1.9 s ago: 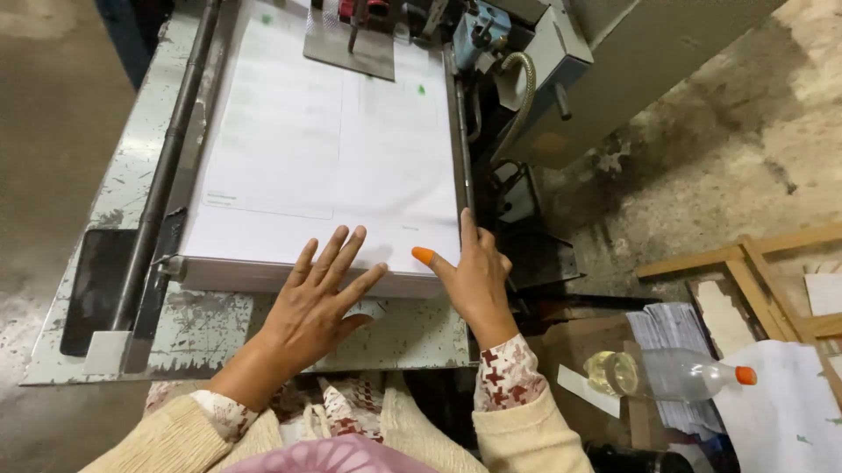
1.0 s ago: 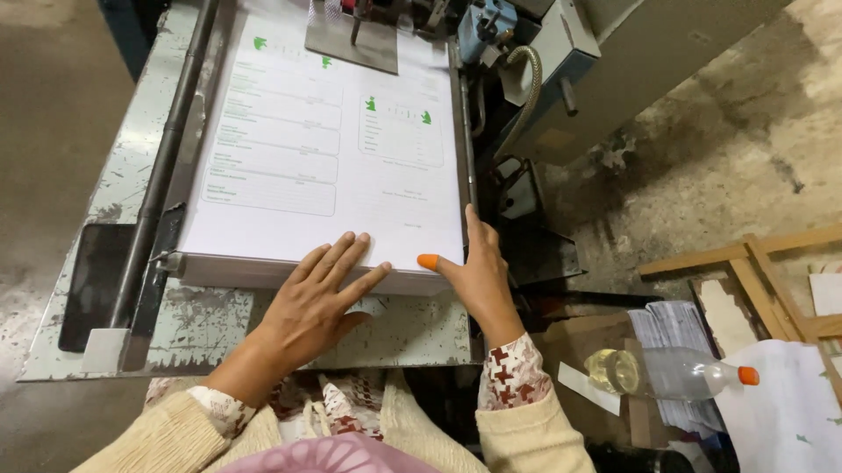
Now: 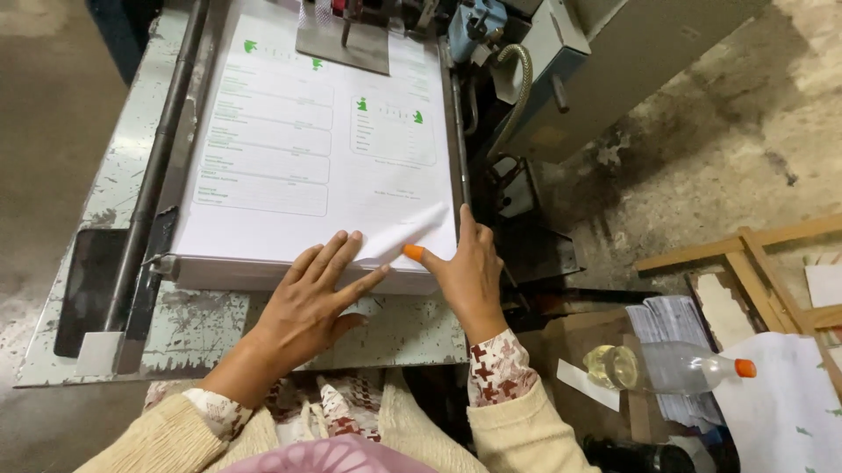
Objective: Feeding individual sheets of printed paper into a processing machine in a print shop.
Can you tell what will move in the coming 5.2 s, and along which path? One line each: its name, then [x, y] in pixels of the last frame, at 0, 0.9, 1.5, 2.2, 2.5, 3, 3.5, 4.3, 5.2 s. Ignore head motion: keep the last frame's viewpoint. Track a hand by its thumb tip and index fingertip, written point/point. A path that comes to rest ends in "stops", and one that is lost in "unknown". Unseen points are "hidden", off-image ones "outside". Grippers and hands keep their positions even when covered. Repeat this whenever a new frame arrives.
left hand: [364, 318]/[389, 266] [369, 301]/[388, 267] [417, 267]/[402, 243] [368, 283]/[427, 257] [373, 288]/[429, 260] [366, 275]/[389, 259] [349, 294]/[390, 272] [363, 299]/[386, 266] [366, 307]/[388, 268]
right hand: [408, 248]/[467, 206] [420, 263]/[477, 218] [453, 312]/[497, 249] [459, 321]/[500, 256] [448, 317]/[493, 257] [434, 262]/[477, 212] [413, 252]/[469, 206] [415, 249]/[466, 212] [414, 244]/[467, 215]

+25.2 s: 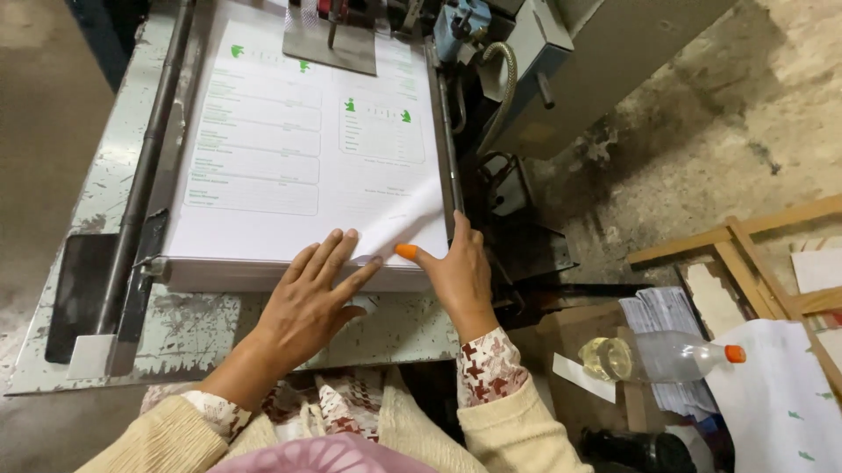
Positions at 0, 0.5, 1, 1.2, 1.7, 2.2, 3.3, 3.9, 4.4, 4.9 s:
left hand: [362, 310]/[382, 261] [361, 307]/[383, 259] [355, 303]/[381, 259] [355, 303]/[381, 259] [354, 301]/[379, 258] [356, 307]/[384, 261] [357, 308]/[376, 257] [342, 292]/[356, 259] [308, 280]/[327, 249] [285, 289]/[318, 261]
right hand: [400, 244]/[458, 214] [405, 248]/[458, 212] [406, 250]/[459, 213] [403, 252]/[457, 210] [404, 252]/[457, 211] [406, 244]/[458, 208] [403, 249]/[453, 196] [400, 251]/[439, 200] [363, 252]/[411, 197] [347, 244]/[411, 192]

